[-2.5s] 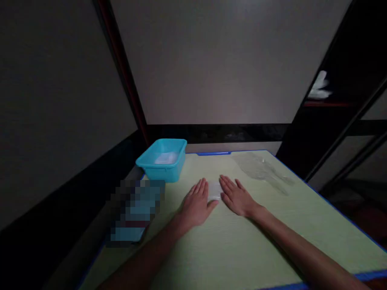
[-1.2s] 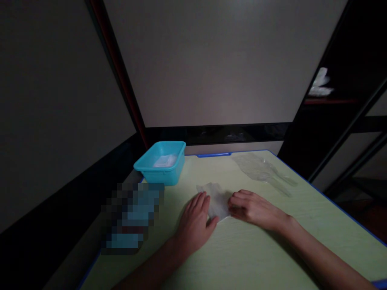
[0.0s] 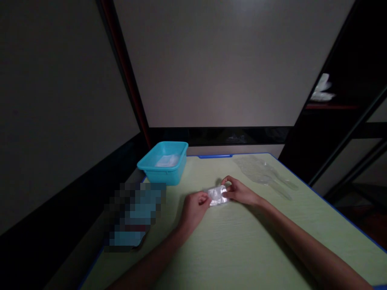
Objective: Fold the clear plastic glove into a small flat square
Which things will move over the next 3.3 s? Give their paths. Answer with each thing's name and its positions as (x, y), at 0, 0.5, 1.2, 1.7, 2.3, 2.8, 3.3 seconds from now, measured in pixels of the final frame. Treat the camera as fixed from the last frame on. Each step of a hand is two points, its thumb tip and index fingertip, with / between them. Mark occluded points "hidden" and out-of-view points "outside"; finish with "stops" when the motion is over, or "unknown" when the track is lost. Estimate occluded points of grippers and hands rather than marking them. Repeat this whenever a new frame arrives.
clear plastic glove: (216, 196) (215, 195) (210, 198) (215, 202) (214, 198) (213, 194) (209, 190)
left hand: (211, 199)/(212, 201) (208, 202)/(200, 181) (207, 202)/(200, 181) (221, 219)/(216, 195) (220, 220)/(214, 196) (216, 215)/(210, 191) (203, 195)/(206, 197)
right hand: (223, 196)/(222, 186) (222, 189)/(222, 181) (214, 207)/(205, 191) (216, 206)/(207, 191) (218, 206)/(209, 190) (223, 202)/(221, 203) (215, 186)/(215, 185)

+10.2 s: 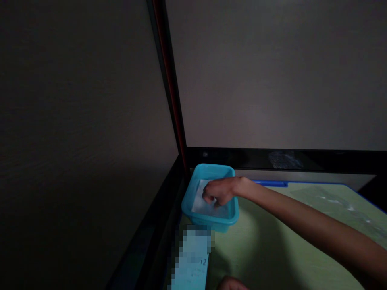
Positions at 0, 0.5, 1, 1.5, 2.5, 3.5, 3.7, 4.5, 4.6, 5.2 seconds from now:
clear plastic glove: (336, 204) (336, 204) (336, 204) (315, 264) outside outside outside outside outside outside
right hand: (219, 207)/(211, 206) (219, 199)/(216, 193) (333, 246)/(320, 218) outside outside outside/(337, 266) outside/(339, 269) outside outside outside

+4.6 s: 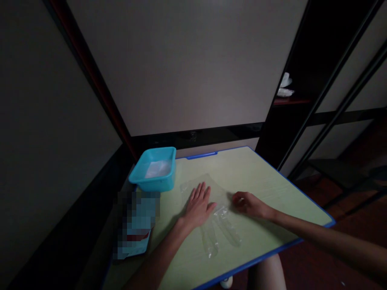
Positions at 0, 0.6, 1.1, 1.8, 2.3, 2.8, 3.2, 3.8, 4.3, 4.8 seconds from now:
clear plastic glove: (215, 209) (214, 211) (216, 213) (210, 204) (208, 198) (210, 200) (224, 202) (223, 205) (222, 203) (222, 200)
left hand: (215, 204)/(210, 188) (215, 204)/(211, 189) (216, 205)/(212, 189) (257, 233)/(252, 205) (253, 235)/(254, 208) (259, 251)/(274, 239) (222, 217)/(221, 197) (210, 190)/(207, 177) (207, 184)/(202, 174) (199, 174)/(201, 175)
right hand: (236, 209)/(234, 202) (220, 198)/(228, 189) (241, 206)/(233, 193) (227, 186)/(219, 185) (212, 200)/(200, 186) (208, 190)/(199, 178) (232, 185)/(236, 173) (202, 190)/(201, 177) (227, 168)/(224, 164) (227, 166)/(222, 163)

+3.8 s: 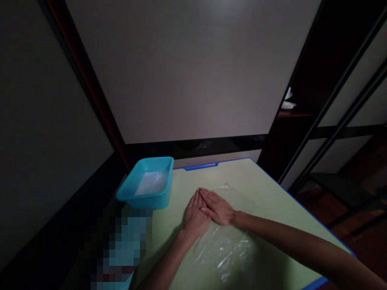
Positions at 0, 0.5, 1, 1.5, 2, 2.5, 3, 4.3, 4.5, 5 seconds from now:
clear plastic glove: (226, 230) (225, 226) (224, 223) (235, 224) (231, 230) (232, 225) (224, 230) (219, 217) (217, 219) (223, 218)
left hand: (210, 209)/(207, 193) (208, 202)/(202, 190) (199, 189)/(201, 191) (229, 219)/(229, 214) (226, 217)/(220, 199) (227, 217)/(219, 196) (204, 231)/(194, 210) (228, 276)/(218, 226) outside/(220, 262) (213, 232)/(215, 234)
right hand: (202, 210)/(200, 193) (229, 184)/(226, 177) (230, 182)/(224, 177) (242, 191)/(232, 184) (220, 212)/(212, 193) (233, 191)/(229, 179) (243, 219)/(235, 201) (251, 221)/(245, 200) (245, 235)/(236, 222) (247, 236)/(238, 230)

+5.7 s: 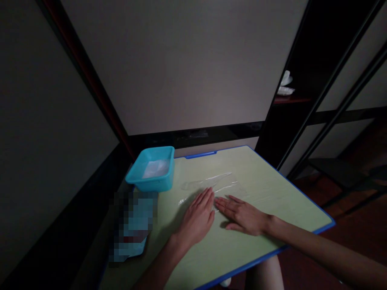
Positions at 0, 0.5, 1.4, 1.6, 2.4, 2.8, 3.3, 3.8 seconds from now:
clear plastic glove: (215, 193) (214, 193) (217, 216) (217, 216) (216, 214) (216, 214) (215, 210) (210, 198)
left hand: (212, 211)/(215, 193) (214, 230)/(212, 204) (201, 214)/(200, 193) (205, 226)/(205, 202) (195, 209)/(202, 209) (195, 208)/(201, 209) (195, 209)/(202, 209) (205, 230)/(206, 214)
right hand: (226, 232)/(214, 206) (238, 215)/(230, 191) (226, 237)/(210, 207) (227, 221)/(213, 198) (253, 226)/(244, 227) (251, 234)/(244, 236) (242, 213)/(234, 212) (235, 193)/(234, 194)

